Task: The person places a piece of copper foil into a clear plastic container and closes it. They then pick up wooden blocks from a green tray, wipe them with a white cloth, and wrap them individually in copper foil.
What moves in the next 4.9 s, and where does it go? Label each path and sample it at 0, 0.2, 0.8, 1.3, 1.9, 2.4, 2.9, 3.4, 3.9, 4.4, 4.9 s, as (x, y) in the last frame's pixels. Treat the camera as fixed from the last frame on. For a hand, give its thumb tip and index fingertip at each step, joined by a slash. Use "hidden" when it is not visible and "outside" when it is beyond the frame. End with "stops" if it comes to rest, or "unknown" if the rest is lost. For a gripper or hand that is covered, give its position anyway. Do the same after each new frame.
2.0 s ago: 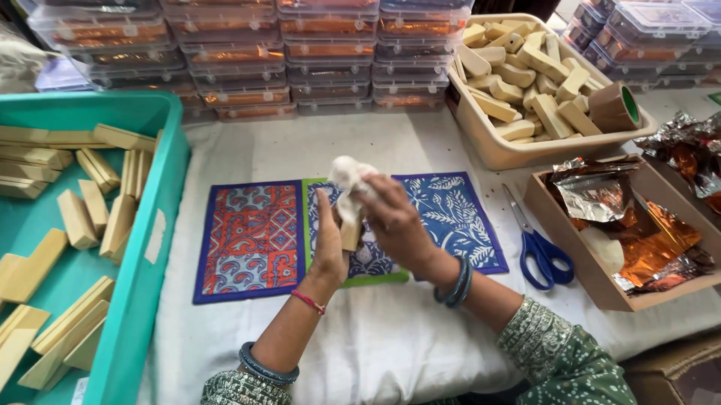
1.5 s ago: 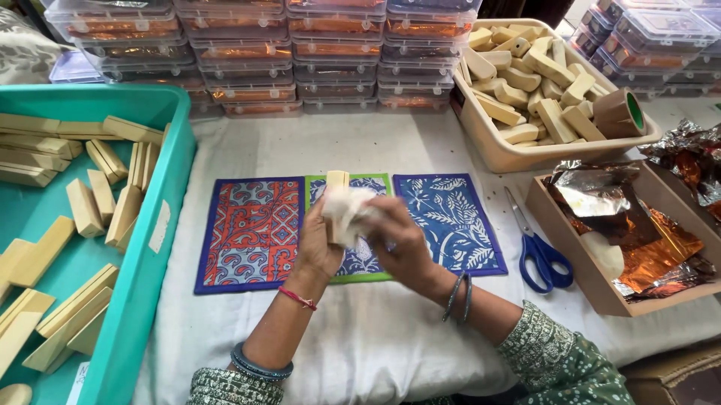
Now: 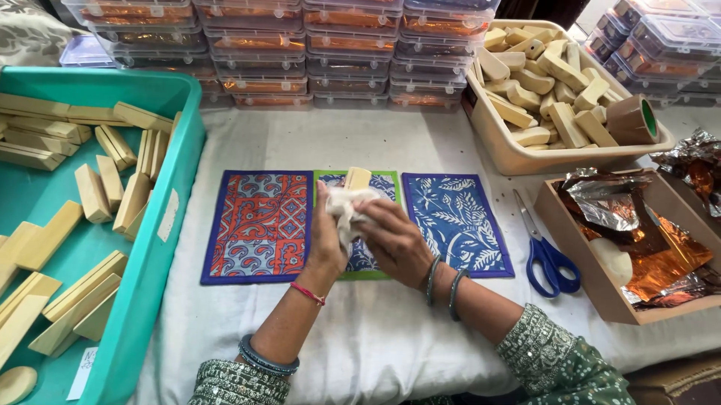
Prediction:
white cloth: (349, 210) (391, 165) (406, 185) (339, 245) (400, 196) (338, 240) (385, 206) (356, 234) (395, 207) (347, 242) (352, 246)
pale wooden block: (355, 189) (362, 206) (389, 223) (336, 199) (385, 240) (336, 205) (373, 241) (339, 203) (378, 240) (328, 205) (342, 217)
left hand: (316, 187)/(350, 187) (336, 189)/(359, 180) (384, 202)/(396, 202) (297, 182)/(330, 173) (380, 204)/(393, 237) (315, 188)/(337, 192) (382, 207)/(387, 192) (322, 183)/(334, 173) (377, 204)/(393, 205) (316, 180)/(331, 178) (325, 193)/(342, 200)
right hand: (367, 238)/(355, 224) (397, 195)/(392, 174) (416, 180)/(403, 183) (363, 264)/(343, 251) (398, 191)/(401, 193) (353, 260)/(340, 244) (397, 208)/(386, 188) (367, 247)/(358, 229) (399, 193)/(394, 185) (365, 248)/(354, 225) (362, 254)/(356, 238)

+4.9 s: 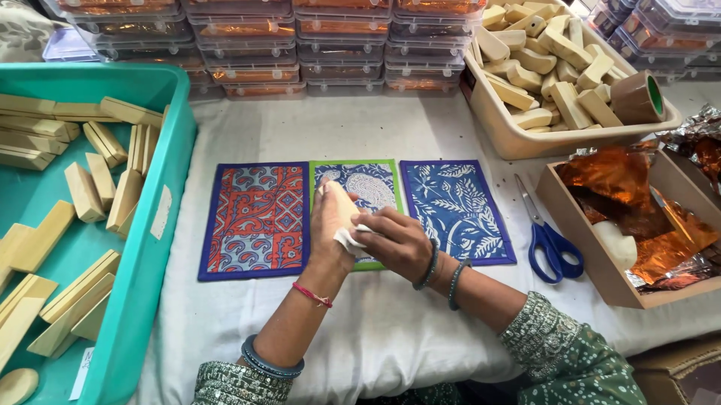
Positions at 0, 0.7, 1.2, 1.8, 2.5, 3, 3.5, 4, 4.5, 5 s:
white cloth: (349, 239) (339, 232) (403, 174) (364, 201) (350, 247) (405, 183) (349, 213) (397, 169) (407, 177) (410, 180)
pale wooden block: (340, 208) (353, 195) (374, 223) (364, 229) (325, 202) (345, 209) (345, 224) (248, 185) (240, 213) (240, 213)
pale wooden block: (44, 236) (44, 236) (44, 236) (44, 236) (44, 236) (44, 236) (44, 236) (44, 236) (44, 236) (28, 190)
left hand: (322, 184)/(340, 191) (309, 178)/(355, 190) (367, 192)/(387, 199) (334, 184)/(369, 194) (300, 172)/(313, 174) (328, 181)/(350, 181) (332, 183)/(351, 187) (267, 185)/(238, 177) (227, 183)/(194, 159) (48, 216)/(48, 212)
right hand: (360, 246)/(353, 230) (345, 243)/(338, 225) (415, 160)/(413, 184) (365, 215)/(362, 193) (343, 257)/(345, 211) (415, 170)/(408, 165) (349, 232)/(340, 207) (387, 183)/(383, 170) (400, 191)/(404, 165) (417, 194)/(410, 170)

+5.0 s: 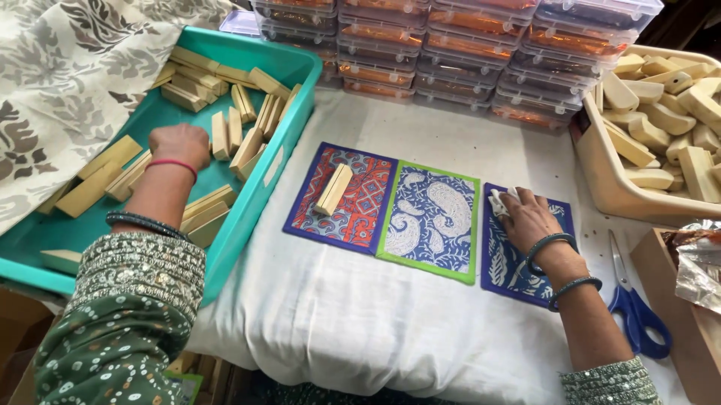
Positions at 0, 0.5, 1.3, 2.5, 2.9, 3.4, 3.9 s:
white cloth: (499, 202) (503, 198) (479, 177) (505, 180) (461, 199) (514, 178) (468, 196)
pale wooden block: (198, 125) (197, 91) (457, 207) (475, 204) (458, 186) (472, 208) (450, 192)
left hand: (196, 150)/(195, 148) (205, 107)/(179, 91) (440, 158)/(473, 184) (484, 186)/(487, 205) (436, 161)/(467, 182) (467, 173)/(473, 202) (442, 163)/(459, 170)
right hand: (503, 218)/(502, 193) (509, 210)/(495, 192) (478, 201)/(474, 178) (511, 180)/(503, 171) (463, 222)/(458, 201) (507, 187)/(509, 170) (461, 217)/(466, 191)

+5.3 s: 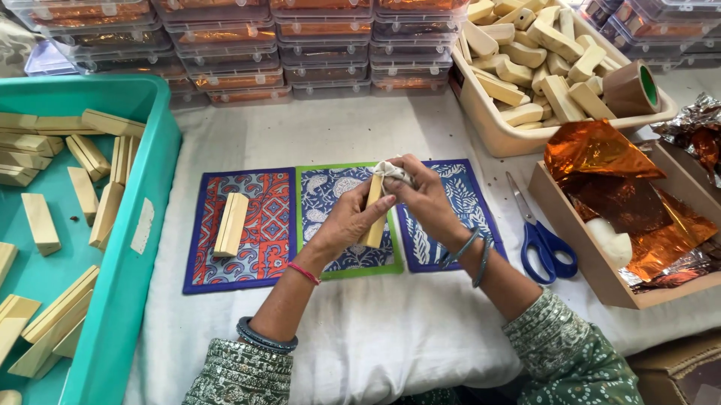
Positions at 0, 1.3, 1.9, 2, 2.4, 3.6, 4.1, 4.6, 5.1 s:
white cloth: (392, 173) (393, 175) (370, 190) (366, 196) (358, 207) (387, 172) (405, 174) (358, 218) (406, 191)
pale wooden block: (376, 211) (376, 191) (372, 171) (368, 177) (359, 183) (373, 188) (379, 200) (334, 182) (365, 171)
left hand: (391, 194)/(394, 183) (366, 177)/(388, 190) (356, 171)/(366, 189) (340, 169)/(366, 175) (330, 168)/(366, 173) (357, 173)/(371, 160) (395, 194)/(391, 183) (326, 166)/(317, 145) (339, 164)/(333, 155)
right hand: (392, 180)/(384, 165) (390, 184)/(386, 165) (372, 204)/(360, 183) (373, 205)/(359, 188) (365, 218)/(352, 201) (391, 188)/(377, 166) (406, 166)/(396, 164) (345, 233)/(351, 198) (403, 168)/(390, 173)

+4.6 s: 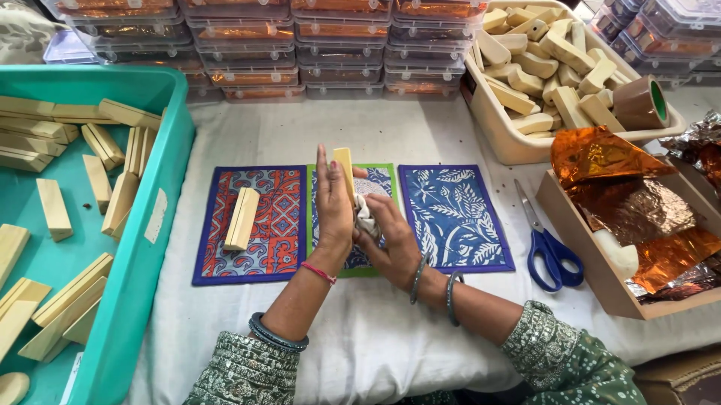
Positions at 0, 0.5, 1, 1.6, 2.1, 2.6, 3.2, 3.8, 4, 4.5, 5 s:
white cloth: (367, 216) (416, 192) (386, 191) (409, 171) (399, 181) (453, 165) (487, 176) (527, 189) stops
pale wooden block: (344, 180) (375, 170) (378, 156) (313, 150) (222, 197) (229, 186) (219, 214) stops
copper and silver foil sheet: hidden hidden hidden hidden hidden hidden hidden hidden hidden (617, 188) (663, 164)
left hand: (336, 163)/(328, 143) (350, 162)/(344, 153) (374, 173)/(380, 187) (314, 159)/(303, 169) (210, 189)/(205, 199) (266, 201)/(244, 190) (402, 237)/(404, 207) stops
right hand: (353, 230)/(361, 196) (413, 168)/(400, 173) (385, 205)/(386, 169) (409, 170)/(409, 154) (392, 186)/(391, 168) (446, 173)/(448, 164) (490, 164)/(504, 159) (631, 157)/(638, 137) (615, 182)/(617, 170) (624, 194)/(634, 186) outside

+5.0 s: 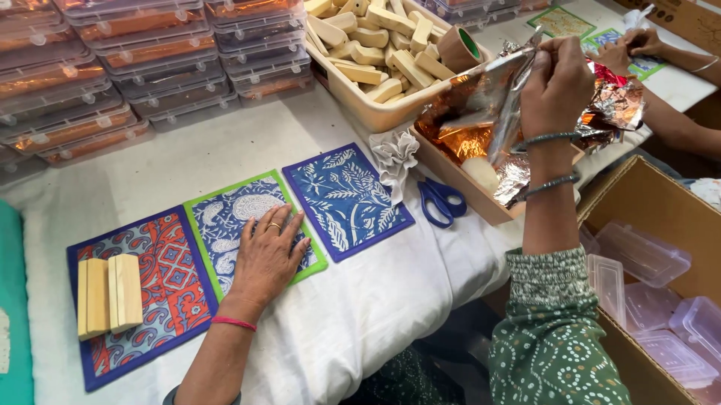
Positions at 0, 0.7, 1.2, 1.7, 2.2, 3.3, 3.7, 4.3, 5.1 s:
pale wooden block: (125, 291) (125, 291) (125, 291) (125, 291) (125, 291) (125, 291) (125, 291) (125, 291) (132, 276)
copper and silver foil sheet: (487, 104) (300, 177) (285, 207) (296, 238) (294, 238) (281, 261) (278, 254) stops
left hand: (307, 241)/(299, 212) (298, 232)/(243, 178) (198, 199)/(207, 206) (183, 199)/(196, 206) (218, 217)/(195, 191) (247, 215)/(241, 194) (289, 234)/(267, 206) (295, 236)/(269, 204) (297, 239)/(276, 203)
right hand: (548, 53)/(546, 52) (326, 127)/(318, 126) (332, 137)/(330, 142) (320, 174)/(324, 178) (326, 176)/(325, 175) (297, 219)/(291, 207) (303, 222)/(298, 206) (289, 197)/(280, 180) (158, 278)/(131, 260)

